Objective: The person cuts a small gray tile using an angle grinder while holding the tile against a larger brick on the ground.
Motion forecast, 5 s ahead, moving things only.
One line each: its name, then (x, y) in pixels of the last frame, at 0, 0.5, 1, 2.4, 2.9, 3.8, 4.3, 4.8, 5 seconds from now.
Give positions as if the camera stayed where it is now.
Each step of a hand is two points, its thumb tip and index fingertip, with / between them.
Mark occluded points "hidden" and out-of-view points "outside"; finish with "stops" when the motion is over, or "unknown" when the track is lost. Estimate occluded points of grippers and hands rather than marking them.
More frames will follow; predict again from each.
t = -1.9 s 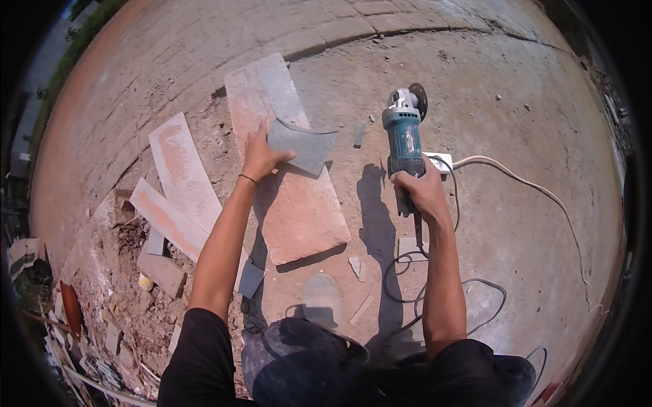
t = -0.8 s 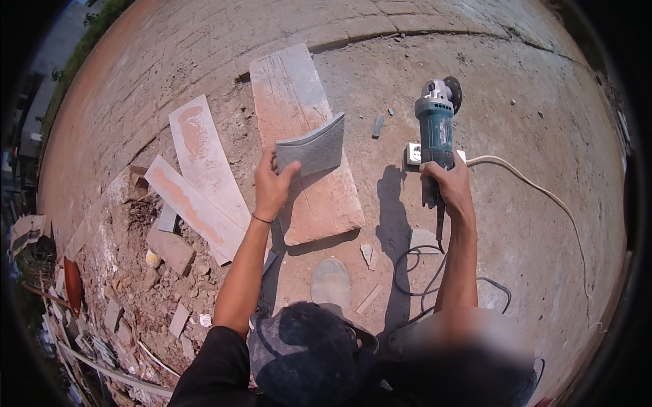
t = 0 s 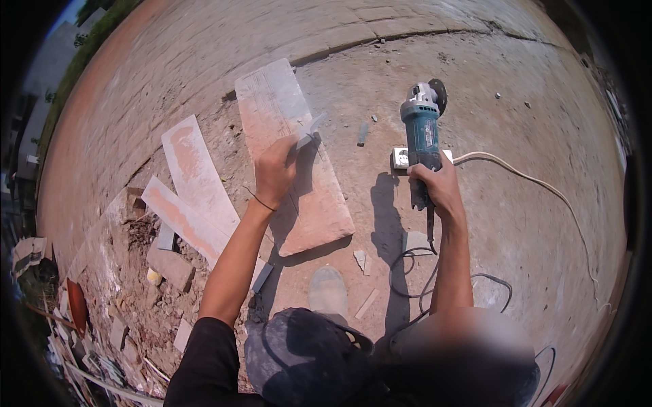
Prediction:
teal angle grinder: (423, 134) (424, 140) (417, 139) (327, 161) (322, 162) (312, 140) (314, 134) stops
small gray tile with curved edge: (309, 134) (318, 156) (312, 159) (327, 153) (324, 151) stops
left hand: (294, 149)/(295, 138) (325, 185)/(330, 174) (298, 124)/(299, 124) (293, 151)/(295, 147) (292, 156)/(292, 145) (292, 153)/(290, 138) (292, 153)/(286, 126) (291, 150)/(284, 123) (286, 150)/(280, 123)
right hand: (414, 169)/(419, 159) (415, 174)/(419, 164) (410, 176)/(414, 165) (327, 201)/(345, 181) (320, 201)/(341, 184) (300, 169)/(326, 159) (298, 162)/(324, 154) stops

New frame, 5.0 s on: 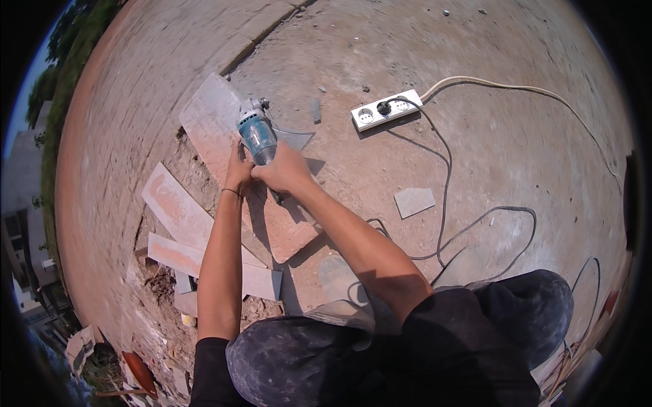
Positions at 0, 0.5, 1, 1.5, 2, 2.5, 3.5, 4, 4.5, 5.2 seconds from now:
right hand: (256, 172)/(279, 151) (260, 175)/(286, 152) (257, 177)/(282, 155) (257, 176)/(283, 154) (254, 176)/(281, 155) (256, 176)/(283, 155) (252, 174)/(280, 158) (253, 173)/(276, 162) (254, 172)/(277, 161) (253, 172)/(272, 163)

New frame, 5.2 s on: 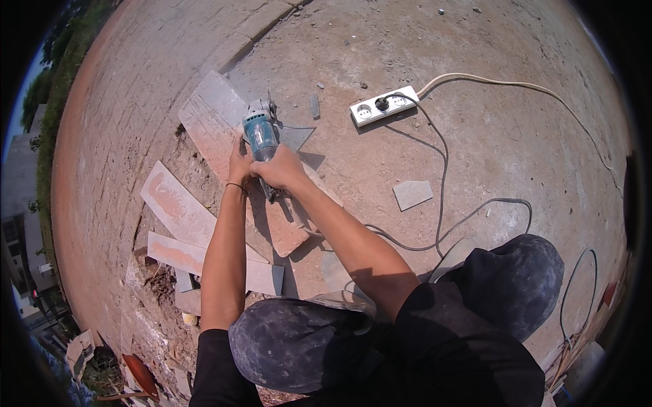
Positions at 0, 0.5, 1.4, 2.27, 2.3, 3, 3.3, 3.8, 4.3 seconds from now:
teal angle grinder: (261, 135) (261, 134) (261, 134) (274, 152) (274, 151) (255, 126) (250, 125) (251, 126) (253, 131)
left hand: (254, 151)/(239, 130) (255, 151)/(241, 130) (256, 150)/(240, 130) (253, 157)/(253, 138) (255, 157)/(253, 137) (257, 154)/(244, 128) stops
right hand: (254, 167)/(272, 159) (255, 166)/(270, 160) (256, 169)/(282, 148) (288, 188)/(302, 159) (290, 188)/(303, 159) (258, 161)/(279, 139) (250, 159)/(276, 133) (246, 159)/(272, 139) (249, 166)/(275, 144)

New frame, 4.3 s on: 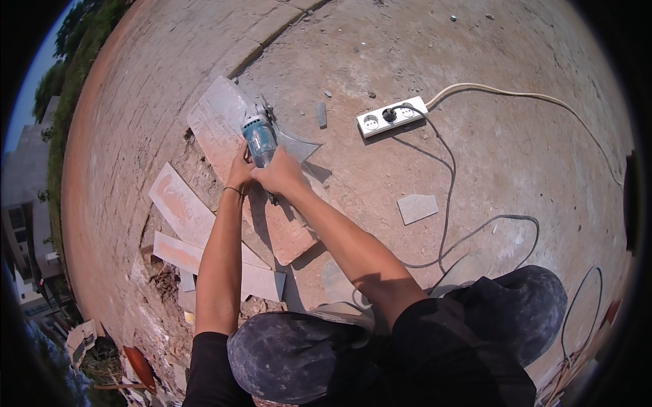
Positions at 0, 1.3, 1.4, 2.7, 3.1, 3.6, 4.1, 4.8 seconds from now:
teal angle grinder: (260, 139) (262, 142) (262, 142) (265, 145) (267, 145) (266, 145) (269, 145) (309, 146)
left hand: (264, 160)/(251, 137) (262, 158)/(249, 137) (262, 158)/(250, 136) (259, 164)/(250, 139) (263, 162)/(257, 139) (264, 159)/(261, 141) (265, 158)/(258, 138) (275, 154)/(264, 140)

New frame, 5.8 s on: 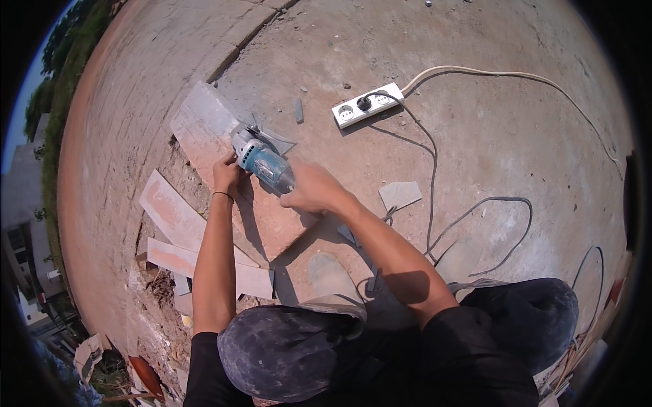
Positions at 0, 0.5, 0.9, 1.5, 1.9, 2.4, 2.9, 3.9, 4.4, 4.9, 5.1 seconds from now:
teal angle grinder: (267, 166) (271, 167) (270, 167) (272, 167) (273, 167) (271, 167) (272, 168) (274, 166) (276, 166) (289, 166) (304, 156)
small gray tile with curved edge: (271, 144) (263, 140) (261, 141) (262, 140) (262, 140) (261, 141) (259, 141) (261, 139) (255, 139) (258, 145) (265, 148)
right hand: (288, 199)/(297, 171) (291, 199)/(299, 171) (291, 199)/(299, 172) (293, 199)/(301, 172) (294, 199)/(303, 173) (294, 198)/(302, 173) (295, 198)/(302, 173) (296, 195)/(301, 170) (298, 195)/(301, 165) (307, 200)/(302, 164) (318, 195)/(316, 158)

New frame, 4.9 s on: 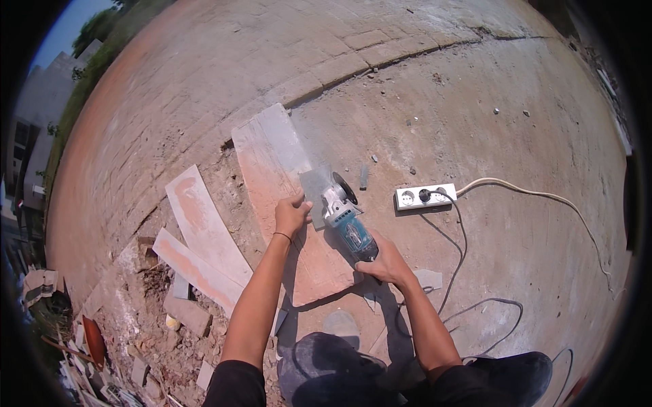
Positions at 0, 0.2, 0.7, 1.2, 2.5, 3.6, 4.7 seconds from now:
teal angle grinder: (351, 230) (369, 226) (378, 220) (328, 212) (337, 229) (352, 236) (358, 235)
small gray tile with curved edge: (318, 192) (324, 199) (327, 198) (333, 202) (317, 187) (312, 190) (311, 191)
right hand: (359, 266)/(361, 231) (372, 266)/(376, 231) (379, 258)/(385, 225) (328, 248)/(344, 223) (348, 262)/(357, 235) (369, 268)/(374, 243) (377, 269)/(376, 236)

